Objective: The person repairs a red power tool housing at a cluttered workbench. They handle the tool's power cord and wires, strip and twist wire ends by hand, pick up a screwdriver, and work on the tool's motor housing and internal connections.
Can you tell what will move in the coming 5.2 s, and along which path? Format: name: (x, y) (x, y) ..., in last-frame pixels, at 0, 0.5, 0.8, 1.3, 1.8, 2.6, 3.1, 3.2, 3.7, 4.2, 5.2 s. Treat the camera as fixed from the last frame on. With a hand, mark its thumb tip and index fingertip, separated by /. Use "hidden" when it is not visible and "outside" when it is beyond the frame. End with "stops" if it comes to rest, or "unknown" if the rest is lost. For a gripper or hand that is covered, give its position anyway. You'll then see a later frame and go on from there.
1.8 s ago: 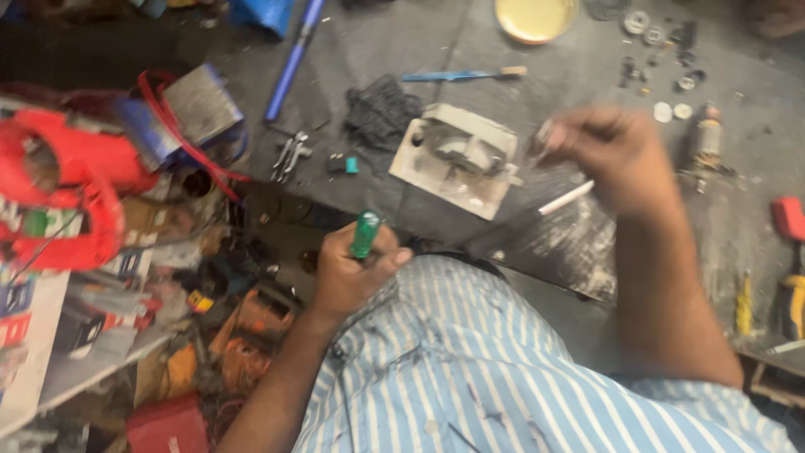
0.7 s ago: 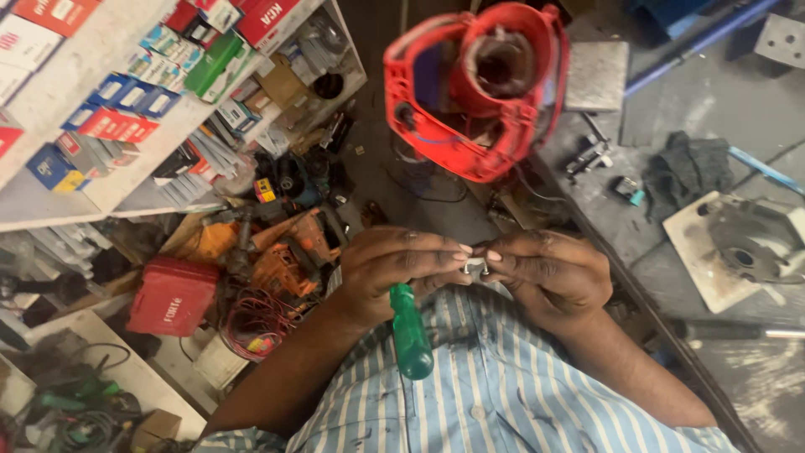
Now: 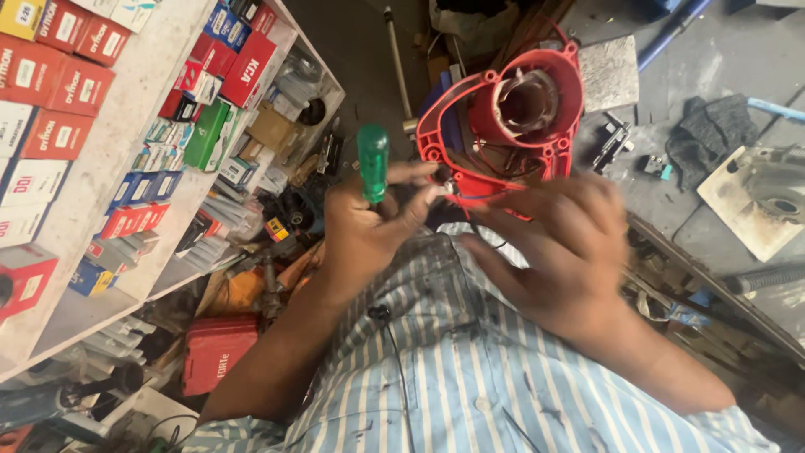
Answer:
green-handled screwdriver: (374, 170) (425, 221) (429, 238) (425, 204) (412, 209) (424, 239) (388, 143) (363, 102) (453, 163) (486, 170) (555, 165)
left hand: (432, 199)/(431, 179) (442, 200)/(437, 179) (443, 204)/(442, 184) (434, 200)/(443, 181) (432, 202)/(441, 185) (433, 205)/(440, 187) (398, 180)/(409, 137) (377, 142)/(391, 116) (461, 192)/(478, 116) (477, 226)/(513, 149) (562, 174)/(569, 163)
right hand: (480, 241)/(493, 220) (466, 203)/(472, 186) (466, 201)/(467, 187) (461, 204)/(465, 189) (457, 211)/(463, 197) (448, 192)/(460, 193) (448, 192)/(463, 203) (449, 192)/(463, 205) (448, 195)/(463, 207) (446, 195)/(464, 206) (452, 203)/(468, 207)

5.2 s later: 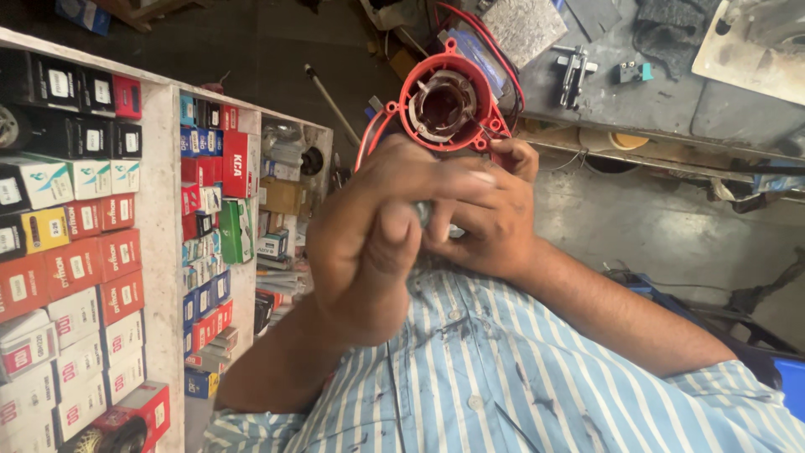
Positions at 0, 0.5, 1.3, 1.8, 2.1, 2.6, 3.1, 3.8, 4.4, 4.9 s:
green-handled screwdriver: (424, 214) (447, 210) (387, 173) (347, 244) (353, 252) (342, 258) (412, 269) (394, 223) (417, 221) (388, 270)
left hand: (416, 235)/(450, 193) (428, 174)/(483, 186) (414, 186)/(434, 160) (335, 278)/(353, 221) (355, 281)/(369, 223) (340, 286)/(363, 228) (395, 288)/(449, 235) (354, 203)/(412, 205) (396, 192)/(444, 206) (386, 273)/(400, 253)
right hand: (427, 220)/(441, 219) (420, 231)/(432, 185) (419, 218)/(436, 211) (408, 223)/(435, 217) (409, 221)/(434, 218) (408, 217)/(436, 220) (415, 217)/(438, 216) (416, 223)/(430, 199) (422, 222)/(444, 211) (415, 222)/(433, 202)

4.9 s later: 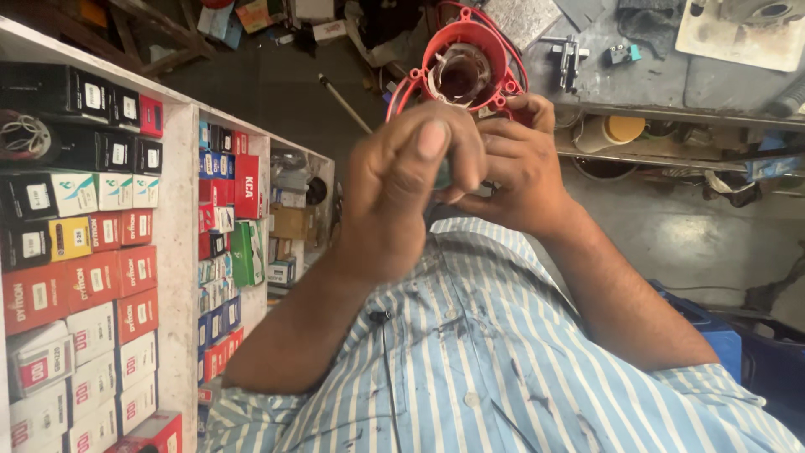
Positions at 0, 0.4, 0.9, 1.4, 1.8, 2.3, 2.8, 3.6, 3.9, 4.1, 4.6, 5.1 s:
green-handled screwdriver: (441, 174) (444, 153) (458, 179) (462, 163) (466, 152) (470, 138) (465, 169) hidden hidden hidden hidden (461, 187)
left hand: (445, 162)/(448, 166) (467, 167)/(467, 131) (471, 168)/(456, 134) (498, 171)/(500, 168) (467, 132)/(478, 158) (472, 147)/(487, 157) (466, 169)/(480, 178) (476, 137)/(495, 172) (491, 167)/(473, 216) (470, 122)/(473, 176) (471, 180)/(475, 205) (474, 193)/(481, 175)
right hand: (439, 193)/(456, 169) (445, 192)/(456, 176) (451, 191)/(459, 180) (457, 184)/(459, 169) (459, 186)/(460, 175) (458, 186)/(463, 175) (457, 189)/(467, 178) (460, 187)/(466, 176) (460, 195)/(469, 175) (457, 181)/(469, 178) stops

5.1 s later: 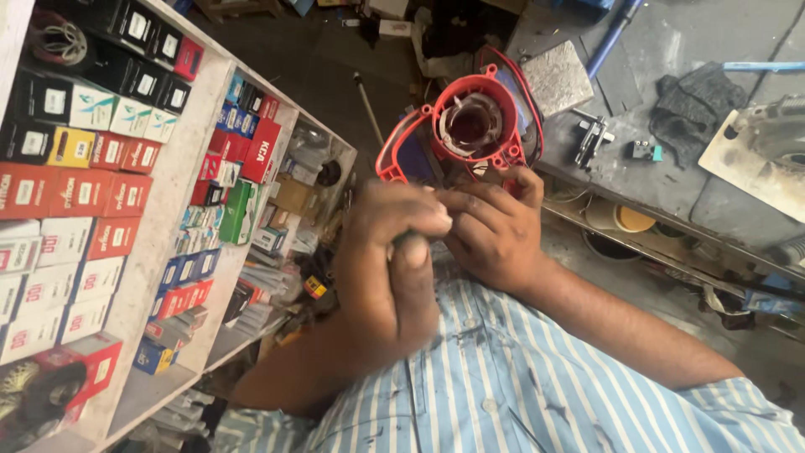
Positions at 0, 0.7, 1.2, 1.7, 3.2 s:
green-handled screwdriver: (405, 239) (412, 214) (416, 199) (370, 184) (386, 171)
left hand: (407, 252)/(433, 232) (405, 218)/(421, 241) (443, 232)/(450, 157) (406, 206)/(342, 151) (391, 161)/(409, 177)

